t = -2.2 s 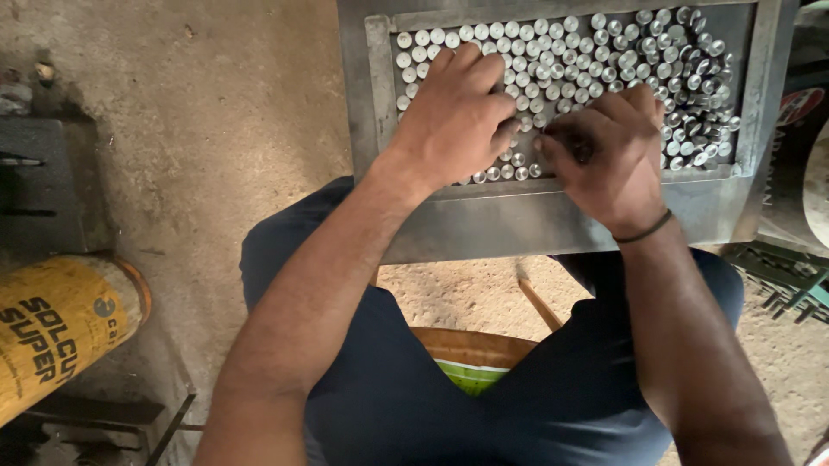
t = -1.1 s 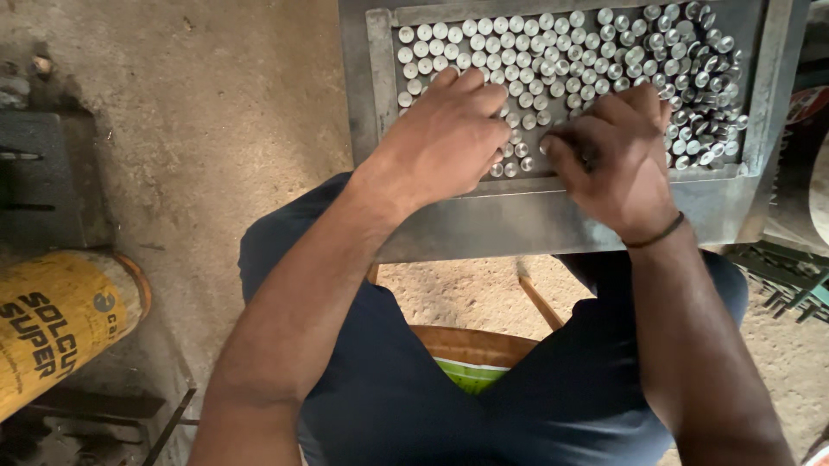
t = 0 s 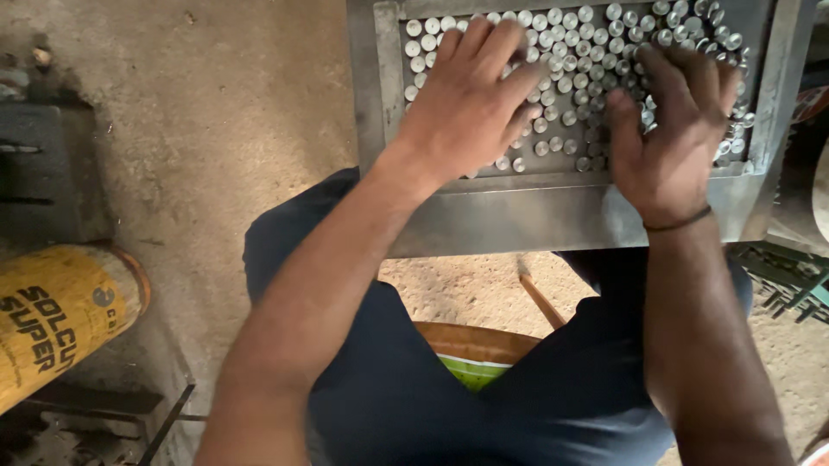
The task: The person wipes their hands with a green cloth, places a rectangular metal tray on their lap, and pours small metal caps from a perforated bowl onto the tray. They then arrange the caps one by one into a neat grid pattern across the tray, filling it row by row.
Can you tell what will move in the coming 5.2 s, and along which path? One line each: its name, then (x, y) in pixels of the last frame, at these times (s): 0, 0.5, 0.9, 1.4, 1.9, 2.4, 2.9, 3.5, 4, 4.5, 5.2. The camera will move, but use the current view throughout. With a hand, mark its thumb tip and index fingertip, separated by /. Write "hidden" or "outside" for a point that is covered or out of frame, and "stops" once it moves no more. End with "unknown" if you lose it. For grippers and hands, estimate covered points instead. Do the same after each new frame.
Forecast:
left hand: (534, 115)/(537, 77) (533, 116)/(526, 105) (528, 69)/(534, 48) (547, 50)/(539, 39) (539, 98)/(531, 89) (547, 97)/(534, 84) (569, 112)/(557, 97) (561, 104)/(563, 87) (573, 112)/(571, 94) (557, 166)/(558, 150) (548, 151)/(546, 130)
right hand: (612, 93)/(634, 60) (536, 145)/(603, 67) (559, 135)/(616, 56) (624, 102)/(623, 92) (618, 93)/(620, 93) (624, 100)/(629, 95) (645, 95)/(649, 91) (627, 100)/(628, 98) (623, 113)/(629, 106) (603, 136)/(606, 127) (603, 149)/(597, 131)

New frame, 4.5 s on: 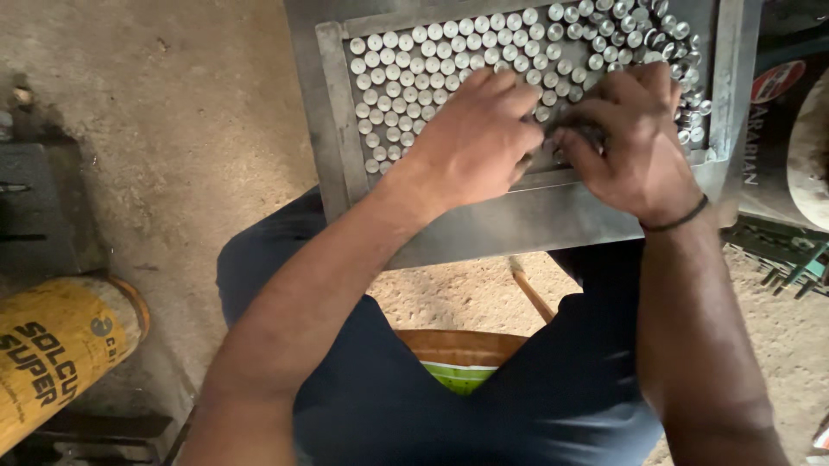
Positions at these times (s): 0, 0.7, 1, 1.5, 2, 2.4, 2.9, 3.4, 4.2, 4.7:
left hand: (520, 166)/(519, 149) (510, 151)/(505, 131) (540, 151)/(537, 127) (537, 139)/(539, 130) (532, 131)/(536, 131) (540, 125)/(544, 117) (546, 149)/(545, 143) (560, 141)/(558, 132) (557, 121)/(551, 99) (535, 90)/(528, 70)
right hand: (565, 132)/(566, 122) (564, 145)/(556, 127) (606, 111)/(603, 104) (596, 131)/(599, 121) (575, 147)/(585, 136) (580, 133)/(583, 130) (580, 160)/(586, 145) (584, 143)/(596, 133) (582, 105)/(587, 106) (582, 95)/(587, 94)

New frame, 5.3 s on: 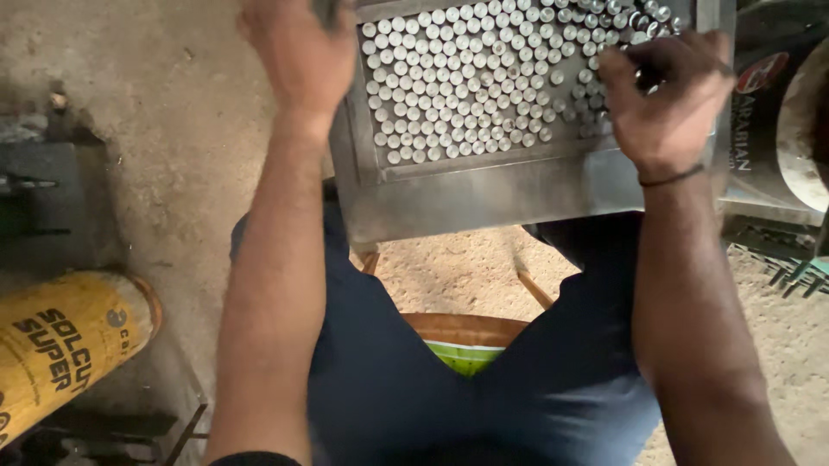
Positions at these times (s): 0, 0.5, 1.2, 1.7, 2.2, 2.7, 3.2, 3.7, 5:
rectangular metal tray: (525, 78) (524, 77) (523, 76) (502, 66) (487, 69) stops
pile of small metal caps: (521, 75) (525, 66) (521, 64) (501, 55) (485, 52) (488, 55) (494, 65) (492, 70) (481, 73)
left hand: outside (344, 64)/(335, 86) (333, 63)/(344, 76) (315, 26)/(315, 21) (300, 13)/(290, 6) (392, 5)/outside (527, 29)/(523, 25) (531, 39)/(518, 34) (566, 81)/(563, 61)
right hand: (613, 57)/(619, 55) (517, 178)/(600, 108) (547, 121)/(628, 55) (683, 134)/(705, 129) (534, 160)/(628, 111) (503, 117)/(590, 61) (554, 123)/(619, 41) (554, 101)/(635, 31) (603, 94)/(612, 78)

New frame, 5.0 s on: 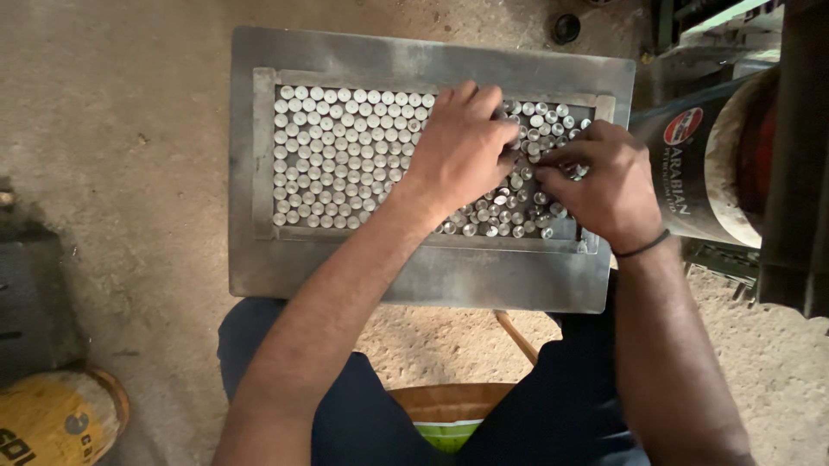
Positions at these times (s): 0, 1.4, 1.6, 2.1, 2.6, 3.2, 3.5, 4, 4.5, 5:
left hand: (507, 163)/(502, 146) (482, 112)/(475, 106) (484, 117)/(475, 111) (490, 111)/(474, 100) (498, 127)/(503, 120) (501, 129)/(495, 127) (496, 126)/(503, 124) (496, 126)/(494, 121) (504, 129)/(513, 105) (521, 134)/(525, 92)
right hand: (543, 173)/(549, 157) (592, 123)/(604, 122) (584, 125)/(594, 116) (592, 123)/(597, 119) (582, 127)/(589, 122) (580, 118)/(589, 119) (584, 128)/(589, 122) (570, 114)/(575, 109) (574, 113)/(588, 111) (573, 110)/(573, 108)

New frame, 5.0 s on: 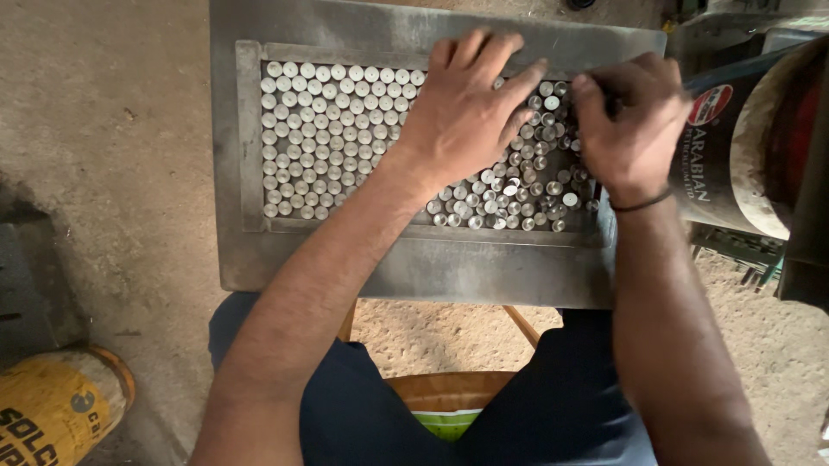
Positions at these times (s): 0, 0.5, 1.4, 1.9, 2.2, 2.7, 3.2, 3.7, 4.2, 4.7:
left hand: (534, 115)/(540, 67) (493, 91)/(485, 87) (486, 120)/(477, 108) (492, 104)/(478, 89) (508, 125)/(507, 115) (511, 118)/(510, 99) (516, 109)/(511, 96) (506, 129)/(503, 120) (518, 114)/(505, 98) (509, 121)/(513, 108)
right hand: (592, 89)/(592, 86) (575, 97)/(587, 83) (567, 101)/(575, 99) (572, 106)/(579, 99) (565, 110)/(566, 105) (547, 111)/(550, 108) (565, 104)/(566, 101) (559, 124)/(565, 108) (560, 126)/(566, 116) (572, 152)/(579, 131)

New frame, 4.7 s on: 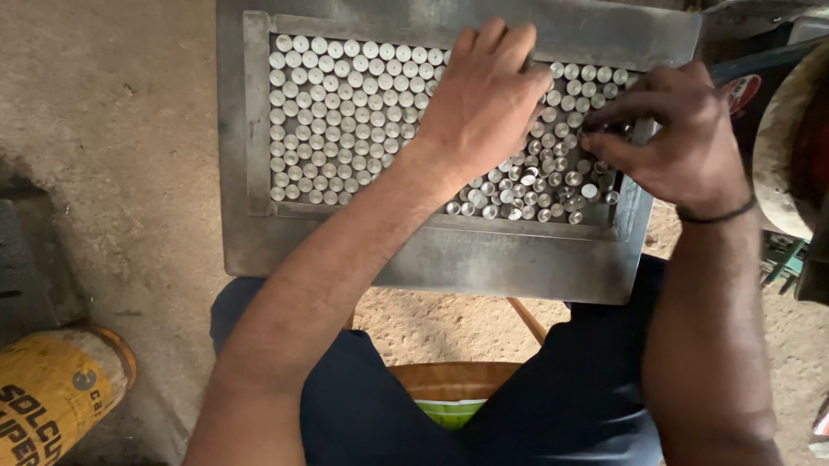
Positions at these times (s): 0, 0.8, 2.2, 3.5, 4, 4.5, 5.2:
left hand: (527, 106)/(531, 92) (526, 156)/(526, 143) (549, 166)/(548, 152) (544, 141)/(543, 141) (532, 141)/(525, 146) (545, 125)/(533, 125) (541, 164)/(534, 145)
right hand: (591, 141)/(599, 119) (597, 138)/(593, 129) (617, 102)/(624, 97) (600, 139)/(613, 130) (613, 135)/(622, 130) (630, 116)/(643, 106) (630, 118)/(638, 107)

